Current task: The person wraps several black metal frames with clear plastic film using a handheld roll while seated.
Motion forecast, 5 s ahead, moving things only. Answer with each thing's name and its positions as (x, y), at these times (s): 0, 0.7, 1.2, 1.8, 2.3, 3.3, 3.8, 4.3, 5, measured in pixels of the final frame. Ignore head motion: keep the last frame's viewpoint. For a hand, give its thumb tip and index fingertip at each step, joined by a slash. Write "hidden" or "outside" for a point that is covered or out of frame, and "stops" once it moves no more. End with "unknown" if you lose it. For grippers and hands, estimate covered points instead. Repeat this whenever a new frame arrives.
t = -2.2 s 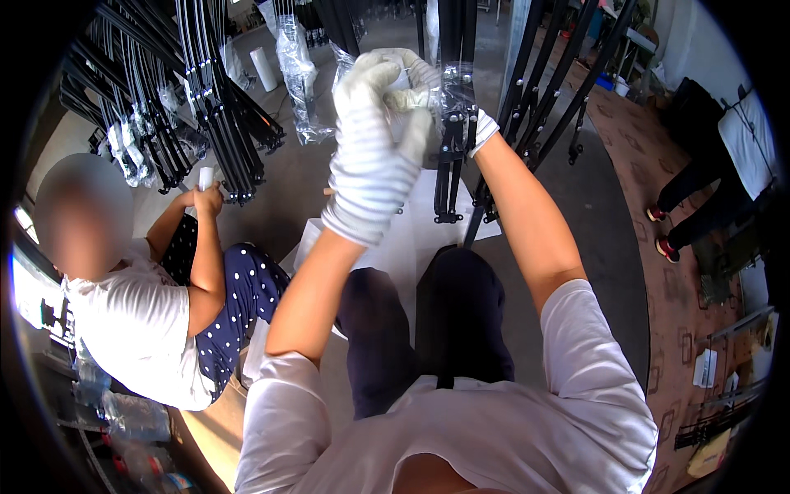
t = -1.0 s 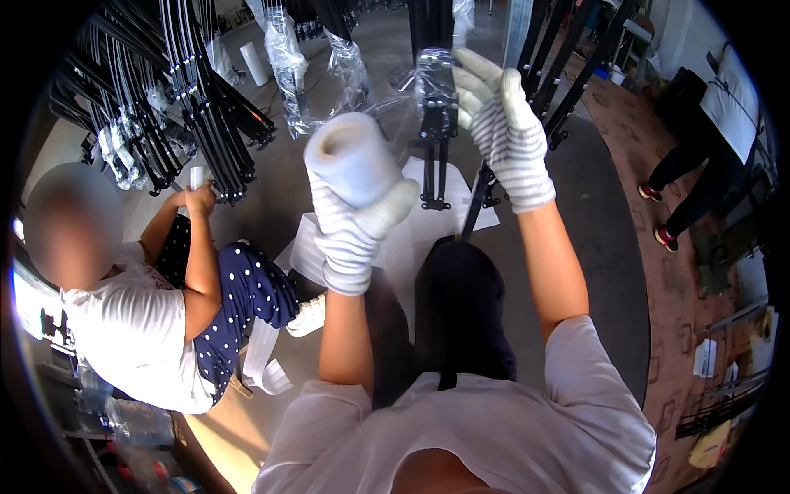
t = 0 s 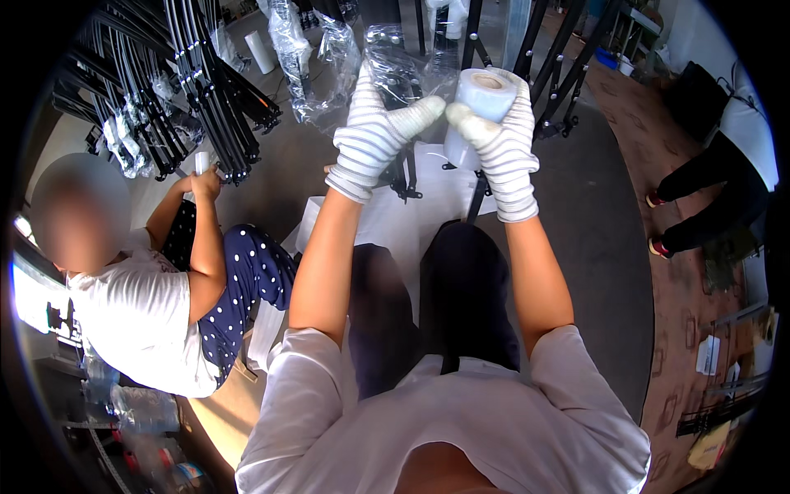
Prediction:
roll of clear plastic film: (478, 115) (463, 150) (670, 388) (461, 78) (467, 128) (448, 129) (479, 134) (457, 124) (445, 120)
black folding metal frame: (393, 72) (381, 63) (407, 52) (393, 60) (417, 63) (404, 58) (408, 56) (417, 56) (410, 53)
left hand: (444, 104)/(410, 62) (422, 88)/(390, 67) (429, 84)/(405, 62) (431, 91)/(385, 50) (440, 106)/(412, 63) (394, 141)/(397, 84) (444, 90)/(426, 59) (442, 84)/(423, 68) (391, 101)/(381, 95)
right hand: (451, 106)/(487, 73) (481, 167)/(440, 99) (733, 358)/(736, 367) (505, 63)/(433, 26) (518, 125)/(457, 71) (450, 163)/(427, 95) (505, 187)/(474, 93) (469, 145)/(440, 86) (455, 132)/(430, 85)

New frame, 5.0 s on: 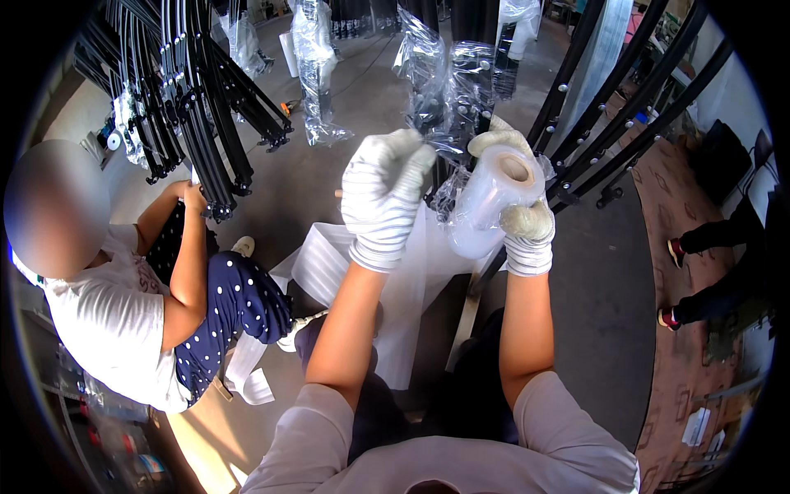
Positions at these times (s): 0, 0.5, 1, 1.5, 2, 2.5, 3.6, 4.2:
roll of clear plastic film: (495, 200) (498, 203) (528, 224) (513, 218) (496, 204) (475, 186) (431, 167) (470, 212)
black folding metal frame: (469, 96) (477, 100) (509, 119) (492, 111) (464, 98) (447, 88) (429, 77) (479, 105)
black folding metal frame: (423, 74) (434, 72) (425, 76) (415, 82) (406, 85) (378, 85) (367, 76) (444, 84)
left hand: (426, 153)/(414, 143) (447, 153)/(415, 102) (458, 131)/(417, 88) (445, 158)/(403, 95) (442, 162)/(397, 98) (441, 144)/(361, 93) (405, 145)/(358, 96) (453, 183)/(416, 107)
right hand: (507, 225)/(481, 142) (524, 224)/(490, 147) (569, 244)/(519, 164) (542, 238)/(503, 163) (493, 235)/(483, 150) (475, 221)/(463, 135) (402, 201)/(423, 137) (452, 229)/(470, 183)

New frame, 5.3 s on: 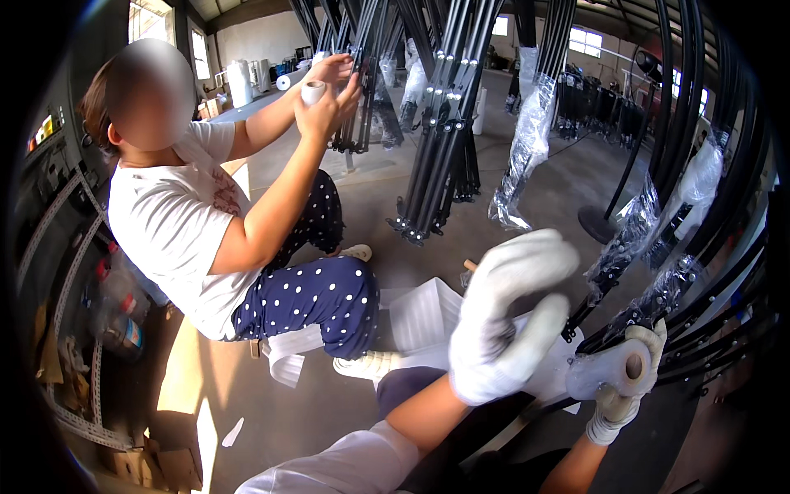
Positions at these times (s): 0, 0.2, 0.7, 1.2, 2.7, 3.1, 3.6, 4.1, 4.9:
roll of clear plastic film: (611, 372) (610, 371) (605, 376) (612, 380) (625, 420) (646, 416) stops
black folding metal frame: (667, 291) (661, 289) (664, 292) (659, 280) (679, 295) (690, 303) stops
left hand: (557, 307)/(553, 254) (365, 410)/(292, 357) (279, 428)/(213, 336) (611, 347)/(619, 278) (652, 347)/(663, 289) (659, 350)/(658, 297) (662, 347)/(661, 298) (661, 349)/(656, 296) (657, 353)/(656, 300)
right hand: (602, 378)/(617, 350) (604, 377)/(617, 349) (610, 400)/(631, 339) (588, 411)/(621, 350) (668, 404)/(660, 363) (675, 367)/(682, 361) (669, 370)/(678, 369) (662, 375)/(673, 375) (675, 368)/(670, 364)

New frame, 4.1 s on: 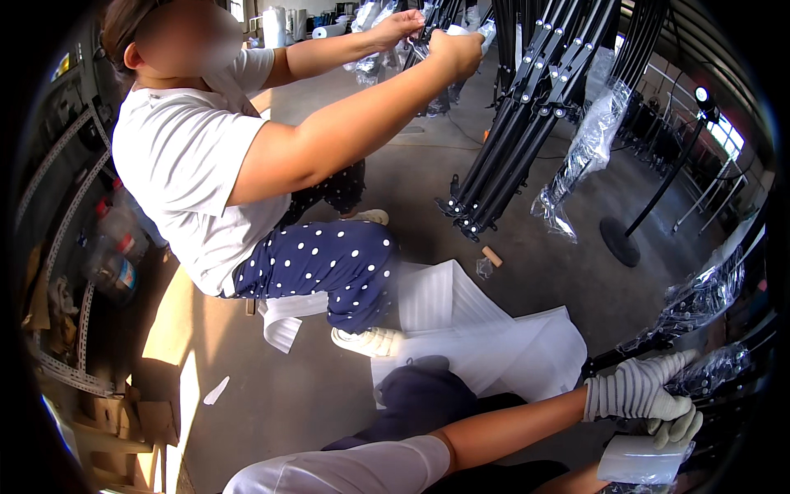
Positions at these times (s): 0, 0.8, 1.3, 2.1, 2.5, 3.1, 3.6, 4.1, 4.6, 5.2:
right hand: (668, 427)/(675, 429) (680, 423)/(675, 418) (676, 415)/(672, 411) (673, 420)/(676, 413) (671, 416)/(679, 412) (671, 415)/(679, 407) (668, 414)/(685, 408) (660, 413)/(674, 409) (668, 415)/(679, 408) (668, 414)/(682, 410)

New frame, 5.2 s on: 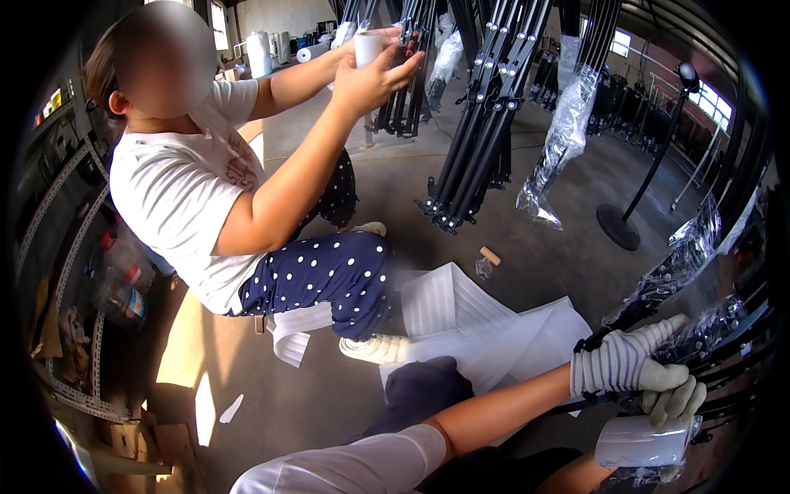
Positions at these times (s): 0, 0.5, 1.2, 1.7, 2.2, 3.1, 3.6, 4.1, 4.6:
roll of clear plastic film: (643, 441) (644, 442) (640, 438) (641, 436) (652, 441) (676, 392) (674, 379) (668, 330) (656, 281)
black folding metal frame: (707, 329) (708, 329) (699, 328) (701, 327) (684, 312) (688, 309) (673, 279) (673, 284) (678, 296)
left hand: (677, 378)/(681, 326) (679, 379)/(682, 324) (675, 375)/(677, 323) (676, 376)/(683, 325) (660, 356)/(667, 307) (664, 374)/(682, 272) (669, 284)/(664, 260) (678, 294)/(679, 255) (673, 298)/(676, 265)
right hand: (673, 386)/(688, 380) (669, 390)/(685, 383) (661, 386)/(672, 385) (653, 384)/(670, 387) (668, 459)/(680, 401) (694, 380)/(715, 333) (678, 381)/(709, 322) (679, 291)/(707, 266) (703, 315)/(696, 296)

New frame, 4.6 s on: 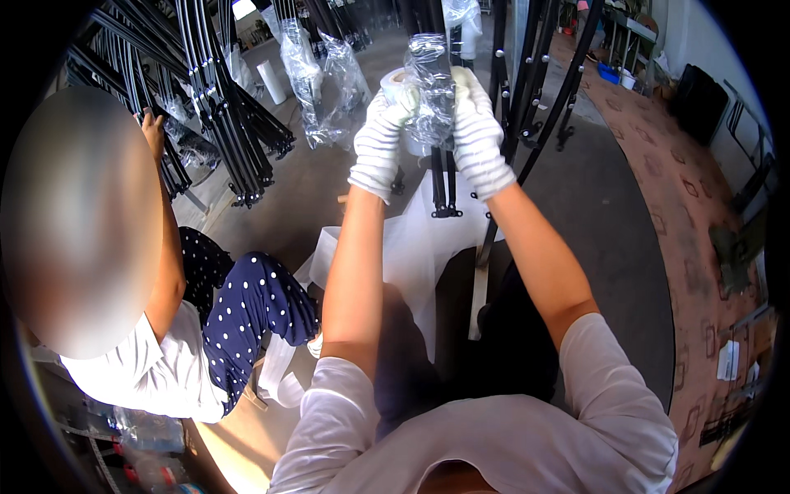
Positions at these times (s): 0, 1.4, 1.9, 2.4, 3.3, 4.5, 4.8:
roll of clear plastic film: (399, 96) (493, 144) (512, 129) (417, 417) (488, 139) (461, 233) (520, 282)
black folding metal frame: (430, 86) (445, 79) stops
left hand: (413, 91)/(412, 74) (474, 114)/(452, 74) (482, 117)/(466, 83) (474, 98)/(443, 72) (405, 115)/(383, 110) (455, 137)/(421, 109) (470, 276)/(476, 260)
right hand: (457, 76)/(447, 73) (516, 131)/(479, 111) (525, 112)/(485, 93) (454, 411)/(384, 350) (505, 123)/(474, 100) (462, 214)/(450, 210) (545, 255)/(505, 250)

